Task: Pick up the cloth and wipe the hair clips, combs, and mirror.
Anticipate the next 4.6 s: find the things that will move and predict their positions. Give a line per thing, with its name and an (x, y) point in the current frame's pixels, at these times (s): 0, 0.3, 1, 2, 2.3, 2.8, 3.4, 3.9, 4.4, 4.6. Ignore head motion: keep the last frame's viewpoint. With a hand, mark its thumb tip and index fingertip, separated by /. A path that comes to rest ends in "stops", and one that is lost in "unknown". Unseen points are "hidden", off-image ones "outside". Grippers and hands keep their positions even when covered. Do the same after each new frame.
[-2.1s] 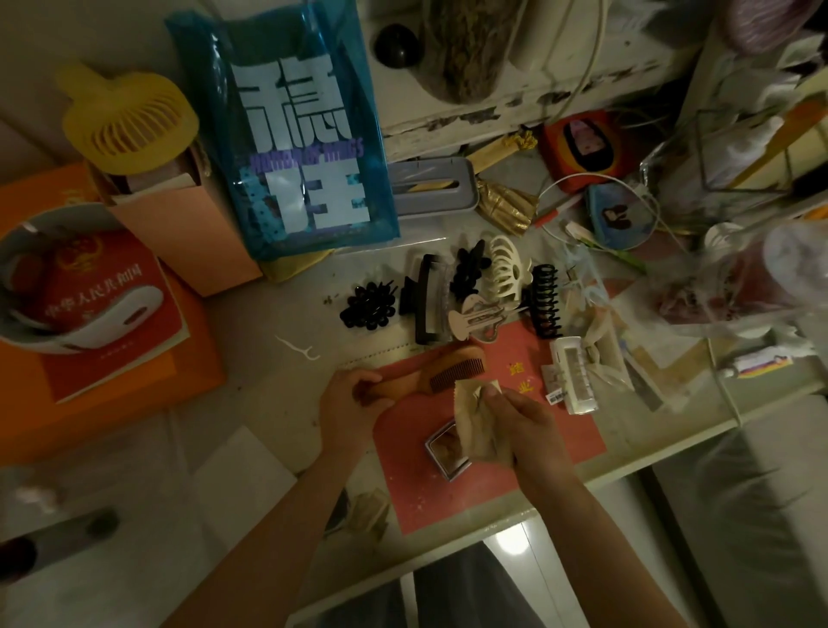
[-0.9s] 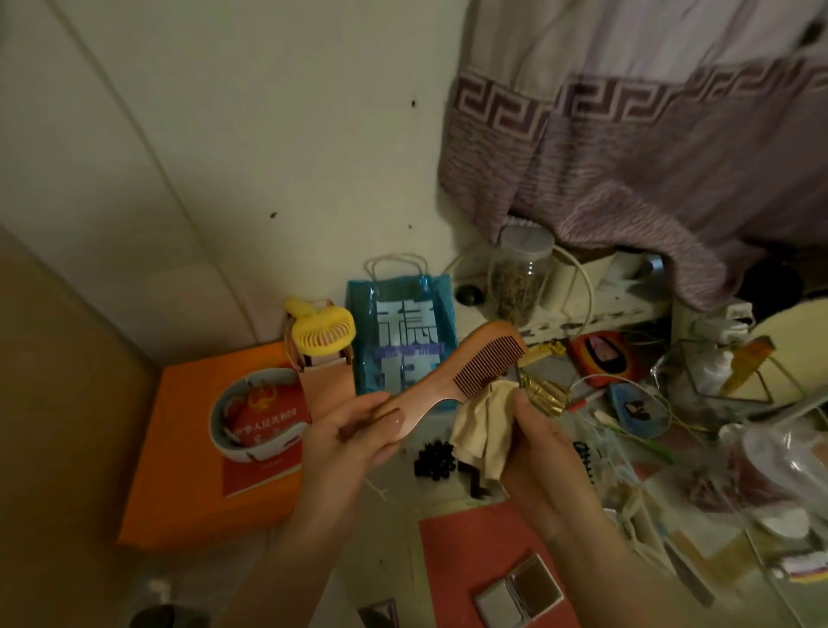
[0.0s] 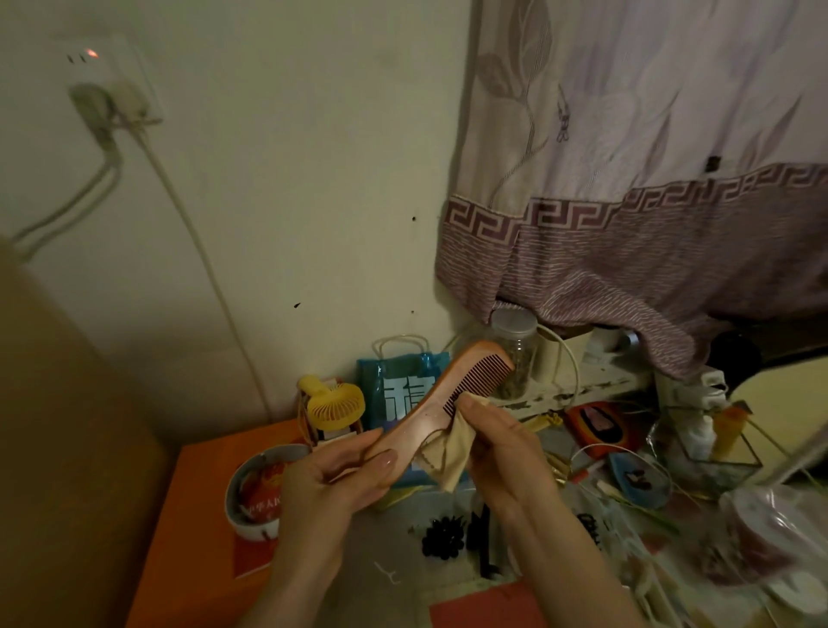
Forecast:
wooden comb: (432, 413) (421, 418) (414, 400) (423, 430) (422, 408) (459, 347) (468, 363) (473, 378) (475, 355) (474, 360)
pale yellow cloth: (452, 449) (494, 405) (507, 418) (456, 457) (444, 439) (458, 382) (479, 374) (516, 351) (476, 388) (478, 385)
left hand: (394, 464)/(384, 425) (377, 462)/(371, 423) (339, 383)/(342, 365) (403, 335)/(409, 320) (402, 321)/(400, 304) (432, 383)/(441, 375) (436, 393)/(446, 379) (433, 413)/(446, 393) (432, 382)/(444, 362) (432, 387)/(449, 369)
right hand: (453, 406)/(448, 404) (494, 370)/(482, 367) (488, 398)/(471, 390) (424, 423)/(417, 420) (423, 399)/(414, 398) (461, 344)/(452, 342) (481, 336)/(474, 337) (522, 316)/(515, 309) (474, 353)/(463, 349) (480, 344)/(470, 346)

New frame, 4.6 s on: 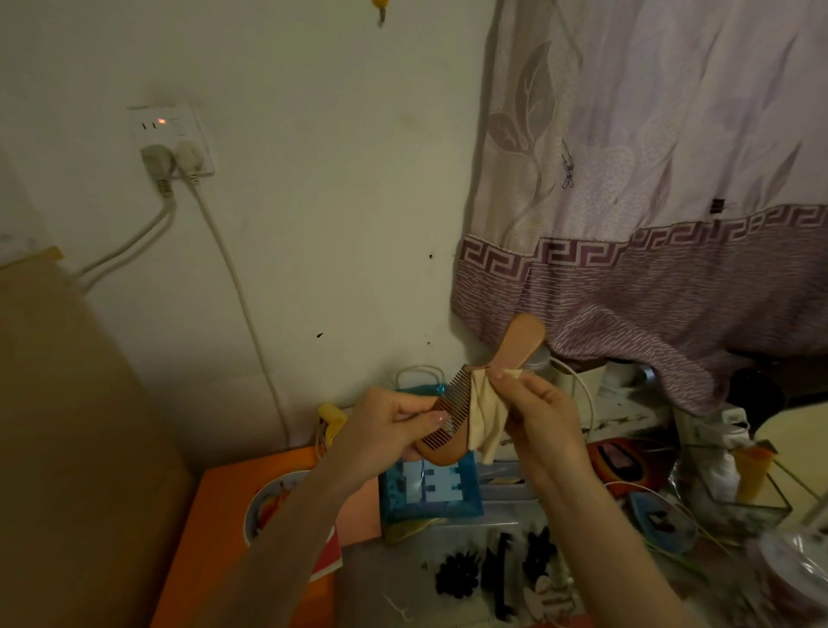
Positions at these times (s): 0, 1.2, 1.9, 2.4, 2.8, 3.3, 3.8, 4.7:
wooden comb: (484, 388) (460, 341) (461, 351) (435, 343) (444, 360) (433, 350) (428, 359) (476, 355)
pale yellow cloth: (488, 412) (515, 337) (519, 375) (503, 379) (508, 377) (502, 386) (490, 408) (482, 377)
left hand: (445, 413)/(461, 396) (376, 342)/(408, 383) (389, 389)/(392, 366) (367, 381)/(363, 351) (380, 388)/(373, 354) (357, 355)/(356, 327) (373, 302)/(380, 286) (444, 372)/(432, 338)
right hand: (490, 373)/(481, 375) (529, 307)/(516, 296) (535, 336)/(515, 329) (525, 334)/(499, 337) (513, 333)/(500, 329) (509, 344)/(490, 344) (467, 378)/(452, 386) (482, 332)/(477, 342)

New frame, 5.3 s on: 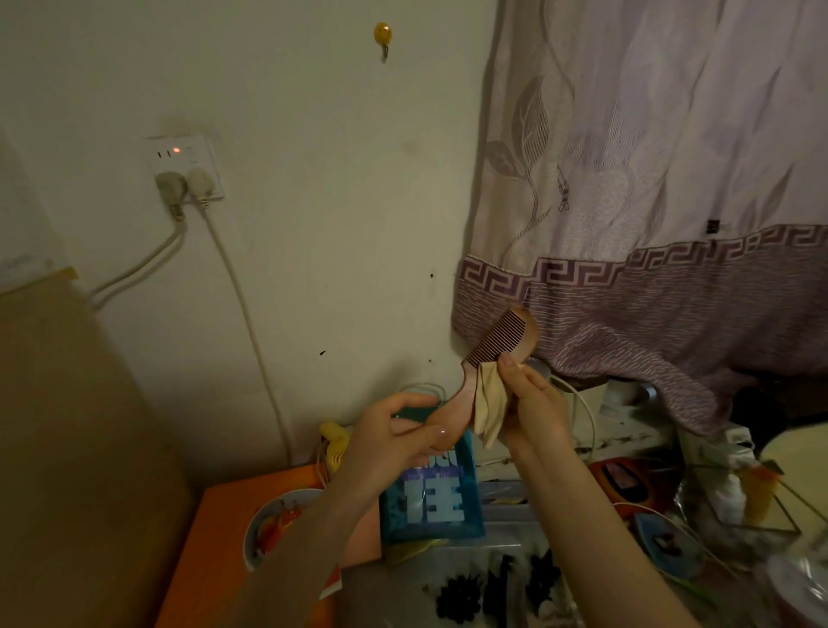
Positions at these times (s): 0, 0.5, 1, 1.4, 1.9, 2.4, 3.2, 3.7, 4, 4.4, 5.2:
wooden comb: (480, 381) (457, 474) (443, 610) outside outside outside outside stops
pale yellow cloth: (490, 401) (513, 457) (510, 602) outside outside outside outside outside outside outside outside
folding compact mirror: hidden outside outside outside outside outside outside outside outside outside (573, 623)
left hand: (448, 428)/(441, 399) (409, 506)/(412, 487) outside/(399, 614) outside outside outside outside outside outside outside outside/(517, 611)
right hand: (494, 359)/(493, 367) (510, 421)/(502, 424) (499, 562)/(499, 576) outside outside outside outside outside outside outside (632, 626)/(623, 607)

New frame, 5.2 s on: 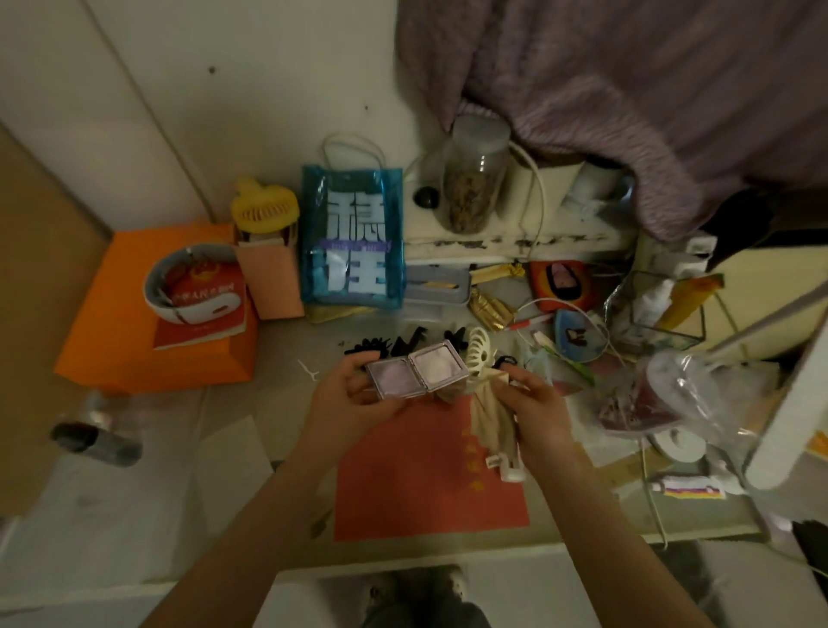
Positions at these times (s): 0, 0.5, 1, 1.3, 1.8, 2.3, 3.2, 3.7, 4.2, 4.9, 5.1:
pale yellow cloth: (493, 412) (556, 283) (554, 238) (560, 241) (557, 210) (582, 113) outside outside outside outside outside
folding compact mirror: (417, 372) (458, 274) (489, 228) (502, 222) (518, 192) (543, 144) outside outside hidden outside outside
left hand: (400, 407)/(383, 359) (414, 313)/(402, 242) (437, 279)/(433, 181) (445, 276)/(444, 174) (448, 255)/(447, 143) (473, 207)/(468, 47) unknown
right hand: (494, 383)/(493, 370) (573, 240)/(564, 242) (551, 165)/(547, 171) (535, 174)/(548, 147) (526, 220)/(549, 122) (559, 94)/(576, 90) outside outside outside outside outside

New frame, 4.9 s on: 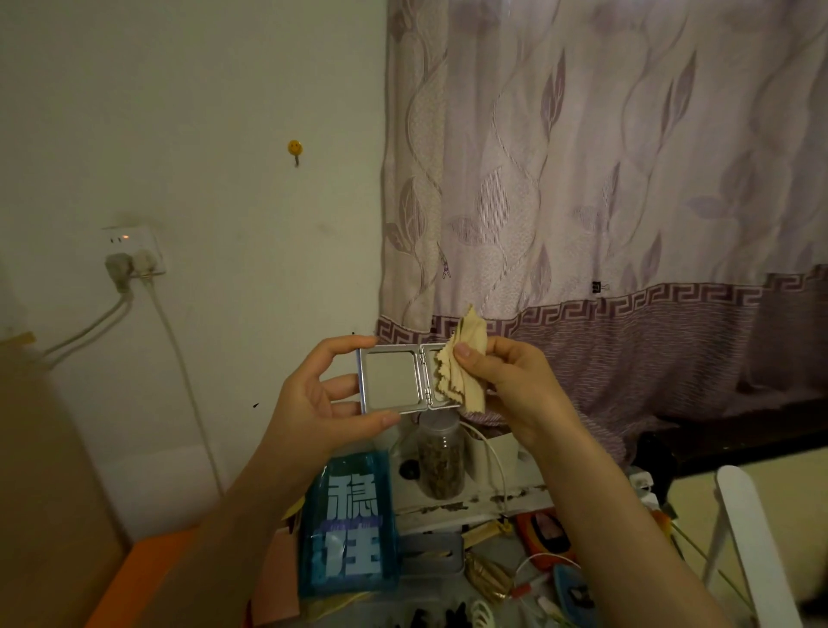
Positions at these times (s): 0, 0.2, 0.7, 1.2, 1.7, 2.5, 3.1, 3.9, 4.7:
pale yellow cloth: (463, 363) (462, 366) (458, 392) (453, 397) (445, 402) (451, 399) (440, 400) (455, 395) (439, 400)
folding compact mirror: (420, 377) (417, 375) (412, 384) (410, 400) (424, 435) (417, 405) (425, 423) (421, 413) (417, 430)
left hand: (397, 423)/(379, 344) (397, 419)/(377, 340) (388, 422)/(374, 331) (367, 395)/(372, 341) (399, 389)/(407, 357) (392, 403)/(404, 380) (406, 416)/(413, 386) (394, 414)/(405, 395) (396, 428)/(409, 397)
right hand: (452, 349)/(448, 352) (449, 360)/(449, 353) (442, 389)/(440, 364) (439, 393)/(429, 376) (425, 396)/(416, 383) (432, 387)/(431, 380) (424, 388)/(446, 386) (439, 392)/(436, 373) (424, 390)/(441, 389)

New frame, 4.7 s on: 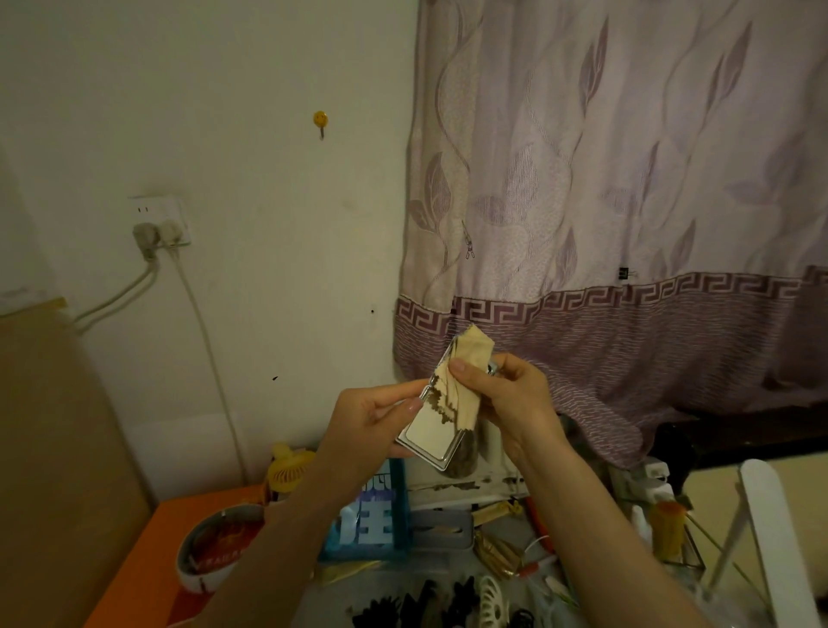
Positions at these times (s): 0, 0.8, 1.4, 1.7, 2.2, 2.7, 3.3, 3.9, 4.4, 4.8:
pale yellow cloth: (464, 378) (473, 413) (487, 438) (484, 456) (471, 491) (380, 627) outside outside outside hidden
folding compact mirror: (442, 407) (438, 429) (430, 459) (426, 477) (407, 517) outside outside outside outside outside
left hand: (421, 403)/(436, 373) (408, 428)/(423, 406) (398, 454)/(411, 436) (394, 471)/(410, 459) (373, 519)/(387, 500) outside outside outside outside outside
right hand: (450, 367)/(466, 367) (459, 405)/(457, 390) (476, 418)/(469, 421) (475, 432)/(464, 441) (465, 465)/(453, 476) (378, 609)/(370, 614) outside outside outside outside

